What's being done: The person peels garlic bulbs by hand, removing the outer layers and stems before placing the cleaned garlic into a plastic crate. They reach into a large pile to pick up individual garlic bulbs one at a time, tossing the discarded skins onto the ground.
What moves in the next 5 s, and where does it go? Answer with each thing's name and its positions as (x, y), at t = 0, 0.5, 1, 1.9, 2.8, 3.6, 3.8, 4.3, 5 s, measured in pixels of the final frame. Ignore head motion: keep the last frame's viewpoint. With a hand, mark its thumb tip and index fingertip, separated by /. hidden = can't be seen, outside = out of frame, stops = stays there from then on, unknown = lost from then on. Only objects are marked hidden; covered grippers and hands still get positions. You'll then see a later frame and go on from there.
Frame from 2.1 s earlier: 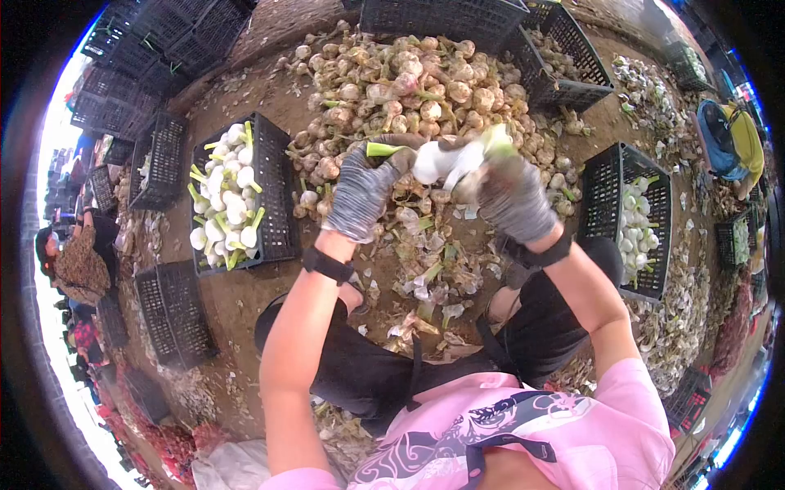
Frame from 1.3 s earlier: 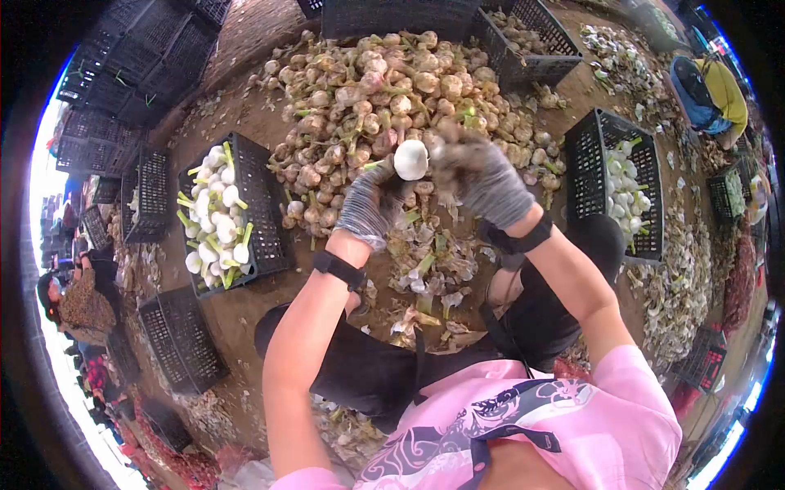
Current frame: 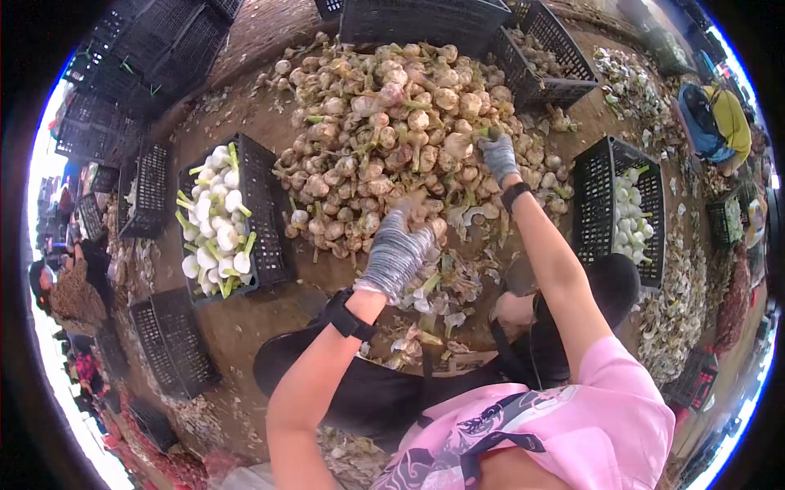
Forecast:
pinkish garlic bulb with thick green stem: (488, 134) (433, 188) (449, 199) (443, 196) (458, 185) (443, 196) stops
left hand: (443, 225)/(427, 202) (462, 221)/(424, 160) (469, 228)/(441, 168) (406, 177)/(445, 178) (455, 195)/(437, 168) (412, 179)/(421, 172) (426, 190)/(423, 177) (435, 195)/(429, 181) (414, 196)/(412, 178)
right hand: (476, 136)/(479, 135) (484, 171)/(473, 167) (478, 196)/(467, 174) (474, 217)/(464, 184) (484, 181)/(477, 167) (498, 232)/(472, 226) (471, 203)/(467, 187) (473, 199)/(476, 184) (487, 179)/(486, 167)

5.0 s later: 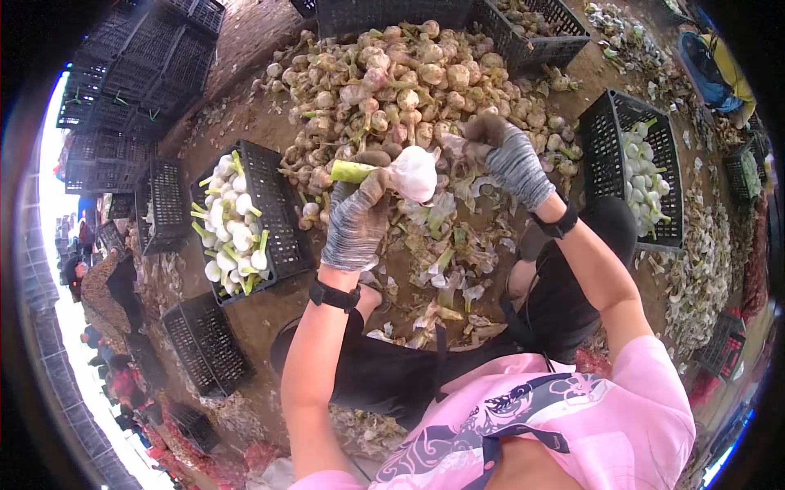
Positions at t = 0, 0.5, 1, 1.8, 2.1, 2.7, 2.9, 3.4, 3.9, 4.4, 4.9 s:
pinkish garlic bulb with thick green stem: (412, 174) (361, 177) hidden hidden hidden hidden hidden hidden hidden hidden hidden
small garlic bulb with green stem: hidden hidden hidden (421, 151) (459, 160) (439, 171) (424, 183) (435, 168) (441, 182) (407, 167) (430, 182)
left hand: (384, 175)/(383, 158) (329, 175)/(337, 169) (179, 194)/(183, 189) (431, 180)/(420, 123) (470, 190)/(438, 134) (429, 160)/(445, 168) (430, 180)/(444, 179) (450, 177)/(439, 154) (418, 174)/(424, 163) (382, 164)/(386, 163) (409, 166)/(405, 169)
right hand: (467, 148)/(466, 135) (429, 201)/(426, 194) (488, 159)/(492, 163) (457, 121)/(448, 129) (479, 148)/(466, 139) (464, 179)/(454, 164) (468, 192)/(451, 169) (462, 165)/(456, 149) (458, 172)/(450, 162) (470, 184)/(463, 163) (449, 172)/(446, 169)

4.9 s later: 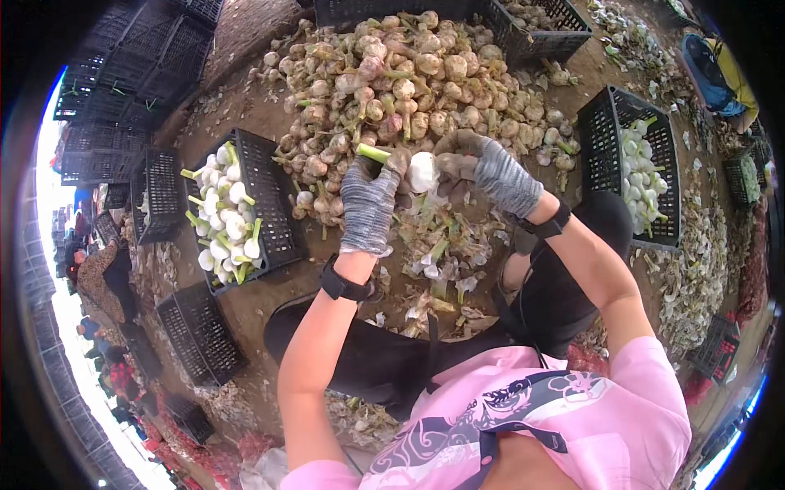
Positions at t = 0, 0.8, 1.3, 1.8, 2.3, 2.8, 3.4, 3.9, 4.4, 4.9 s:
small garlic bulb with green stem: (422, 171) (436, 175) (454, 176) (485, 189) (499, 181) (504, 183) (500, 183) (528, 194) hidden hidden
left hand: (400, 155)/(397, 157) (416, 163)/(413, 161) (439, 170)/(434, 161) (465, 179)/(465, 171) (483, 174)/(480, 165) (490, 173)/(489, 168) (483, 174)/(480, 166) (509, 205)/(502, 183) (499, 206)/(498, 198) (466, 205)/(449, 172)
right hand: (441, 161)/(438, 158) (454, 160)/(454, 160) (475, 173)/(475, 162) (508, 196)/(499, 180) (516, 189)/(517, 176) (527, 178)/(515, 171) (521, 188)/(516, 185) (545, 185)/(529, 175) (518, 171)/(520, 171) (508, 172)/(505, 170)

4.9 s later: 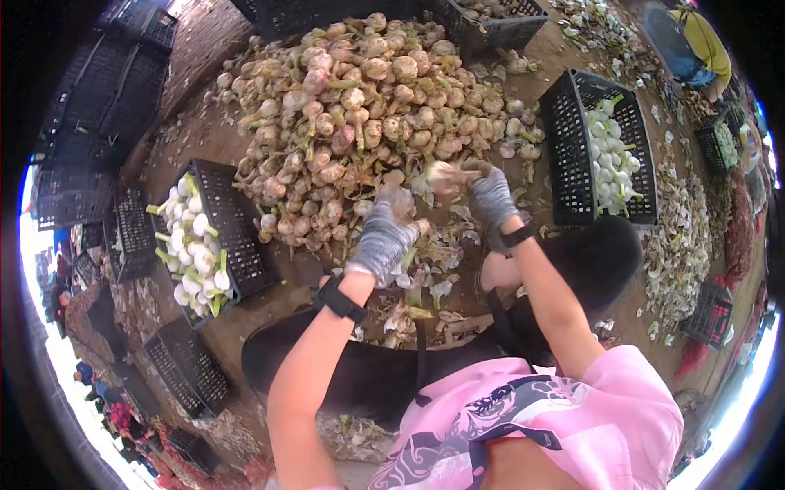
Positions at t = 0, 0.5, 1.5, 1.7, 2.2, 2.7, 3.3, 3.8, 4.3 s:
garlic bulb with long green stem: (444, 179) (387, 219) (363, 204) (360, 214) (383, 246) (312, 181) (325, 191) (338, 200) (350, 195)
left hand: (423, 216)/(403, 182) (433, 225)/(391, 163) (362, 179)/(353, 165) (400, 185)/(389, 180) (368, 208)/(386, 197) (304, 169)/(324, 161) (316, 167)/(338, 177) (333, 162)/(335, 193) (336, 167)/(339, 190)
right hand: (467, 173)/(465, 171) (434, 169)/(423, 163) (426, 202)/(417, 182) (420, 206)/(411, 188) (436, 165)/(422, 170) (433, 244)/(418, 222) (380, 185)/(378, 177) (386, 192)/(391, 172) (414, 157)/(413, 152)

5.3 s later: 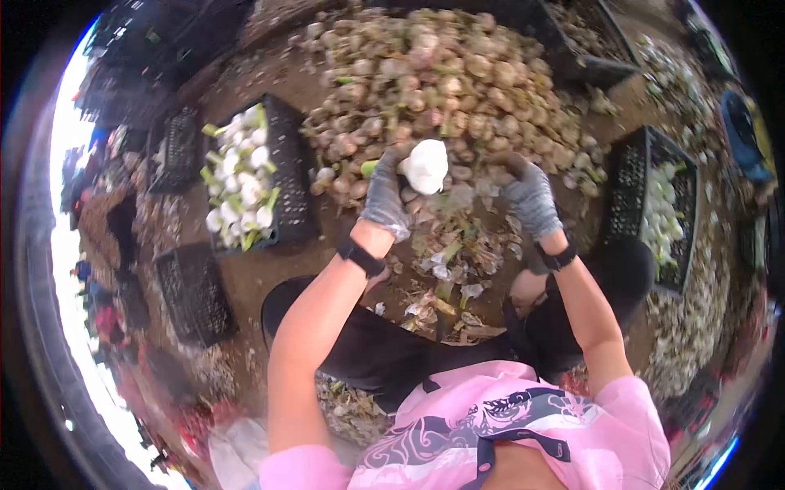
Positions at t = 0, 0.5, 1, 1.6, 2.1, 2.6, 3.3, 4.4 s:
garlic bulb with long green stem: (424, 165) (195, 137) (231, 136) (222, 155) stops
large garlic bulb with green stem: hidden hidden hidden (456, 123) (455, 166) (480, 172) (477, 153) (479, 201)
left hand: (398, 145)/(419, 155) (202, 132)/(194, 133) (246, 146)/(237, 138) (434, 184)/(406, 128) (471, 184)/(434, 127) (494, 203)/(460, 132) (405, 122)/(442, 158) (453, 163)/(464, 147)
right hand: (498, 172)/(497, 160) (485, 188)/(485, 178) (484, 140)/(487, 123) (500, 115)/(486, 117) (498, 223)/(486, 193) (500, 150)/(496, 131) (491, 196)/(488, 174) (529, 144)/(497, 141)

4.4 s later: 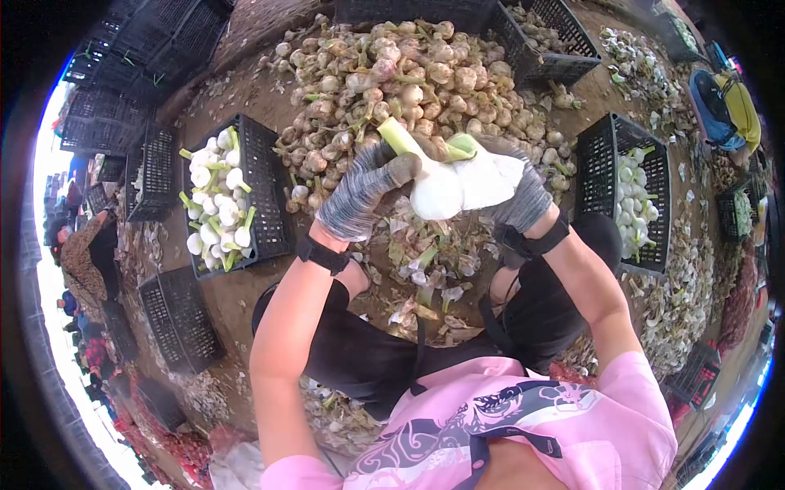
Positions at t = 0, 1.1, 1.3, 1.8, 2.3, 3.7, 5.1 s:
large garlic bulb with green stem: (437, 192) (395, 131) (372, 127) (385, 143) (361, 165) (212, 177) (212, 177)
garlic bulb with pale green stem: hidden hidden hidden hidden hidden (403, 96) (401, 166)
left hand: (412, 162)/(423, 148) (350, 113)/(368, 120) (331, 108)/(345, 122) (355, 139)/(366, 147) (339, 144)/(365, 138) (341, 135)/(339, 116) (379, 139)/(422, 160)
right hand: (487, 140)/(457, 140) (487, 200)/(465, 183) (539, 159)/(511, 150) (416, 172)/(425, 138) (440, 206)/(429, 191) (404, 108)/(412, 84) (446, 173)/(436, 162)

